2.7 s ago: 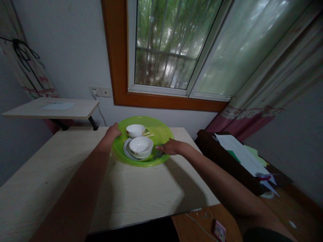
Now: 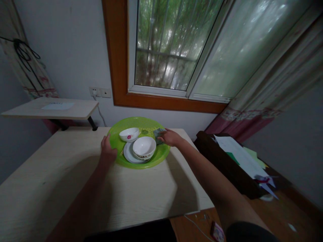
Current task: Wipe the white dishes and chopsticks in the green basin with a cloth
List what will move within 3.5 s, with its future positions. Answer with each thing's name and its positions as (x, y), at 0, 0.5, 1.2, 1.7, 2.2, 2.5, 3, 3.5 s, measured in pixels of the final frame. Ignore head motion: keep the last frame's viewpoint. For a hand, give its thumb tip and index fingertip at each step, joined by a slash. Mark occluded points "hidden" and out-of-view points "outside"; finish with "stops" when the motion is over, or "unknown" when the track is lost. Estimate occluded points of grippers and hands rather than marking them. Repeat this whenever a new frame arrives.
grey cloth: (158, 135) (158, 135) (150, 130) (157, 132) (152, 158) (158, 150) (149, 129) (152, 134)
left hand: (117, 151)/(114, 132) (117, 131)/(119, 120) (121, 133)/(119, 121) stops
right hand: (158, 138)/(161, 141) (158, 138)/(160, 141) (155, 139)/(152, 138) (157, 138)/(159, 139) (155, 156)/(162, 160) (159, 151)/(161, 153) (154, 135)/(151, 135) (153, 140)/(153, 140)

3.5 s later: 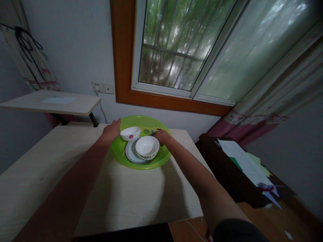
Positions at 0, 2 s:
right hand: (155, 141)/(155, 141) (161, 138)/(160, 139)

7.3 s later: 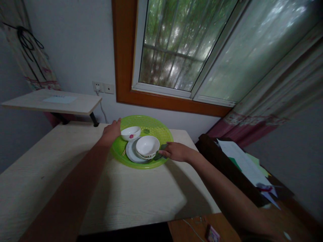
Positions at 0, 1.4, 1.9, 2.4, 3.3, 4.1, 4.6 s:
grey cloth: (161, 152) (160, 149) (162, 148) (162, 134) (157, 131) stops
white bowl with red motif: (131, 133) (131, 133) (131, 133) (131, 133) (128, 136) (125, 138) (127, 138)
left hand: (122, 131)/(120, 119) (121, 130)/(120, 119) (123, 130)/(120, 119) (120, 130)/(118, 120) (130, 146)/(140, 142) (139, 153)/(138, 153) (137, 140)/(139, 138)
right hand: (159, 153)/(166, 158) (163, 153)/(163, 156) (158, 147)/(164, 151) (163, 141)/(163, 145) (160, 138)/(160, 141) stops

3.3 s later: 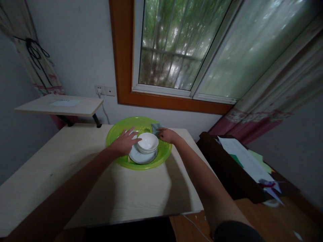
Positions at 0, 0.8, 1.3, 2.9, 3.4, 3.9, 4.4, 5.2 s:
grey cloth: (156, 130) (156, 130) (156, 130) (162, 140) (163, 134) (159, 156) (161, 132) (156, 128)
white bowl with red motif: (129, 135) (126, 137) (127, 137) (129, 148) stops
left hand: (130, 144)/(140, 140) (139, 151)/(139, 151) (137, 138)/(139, 136) (119, 133)/(119, 126) (120, 133)/(118, 126) (119, 132)/(118, 126) (116, 138)/(117, 125) (123, 127)/(123, 116)
right hand: (160, 136)/(160, 140) (160, 137)/(160, 141) (160, 137)/(159, 139) (159, 147)/(162, 150) (157, 144)/(161, 146) (154, 150)/(158, 158) (161, 139)/(163, 142) (158, 136)/(158, 137)

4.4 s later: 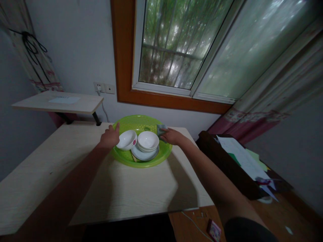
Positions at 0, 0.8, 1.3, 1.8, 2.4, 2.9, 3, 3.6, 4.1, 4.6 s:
grey cloth: (161, 131) (156, 127) (163, 134) (166, 140) (166, 135) (169, 141) (169, 138) (169, 139) (169, 137) (163, 127)
left hand: (117, 136)/(118, 124) (123, 126)/(124, 114) (120, 126)/(121, 119) stops
right hand: (162, 138)/(163, 141) (159, 135)/(158, 136) (163, 143)/(166, 145) (164, 142)/(165, 144) (172, 140)/(167, 142) (171, 143)/(171, 145) (171, 140)/(170, 142) (171, 141)/(171, 142) (172, 138)/(173, 140) (166, 129)/(163, 129)

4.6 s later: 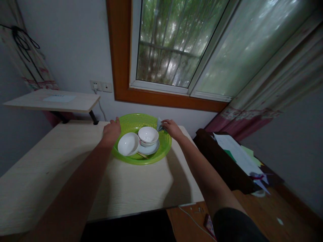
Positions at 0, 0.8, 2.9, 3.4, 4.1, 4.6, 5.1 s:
grey cloth: (160, 125) (162, 133) (164, 138) (162, 139) (162, 132) (157, 152) (162, 135)
right hand: (164, 127)/(161, 127) (162, 138)/(163, 142) (162, 143)/(162, 145) (158, 144)/(161, 146) (160, 141)/(161, 142) (155, 146)/(160, 153) (159, 140)/(162, 143)

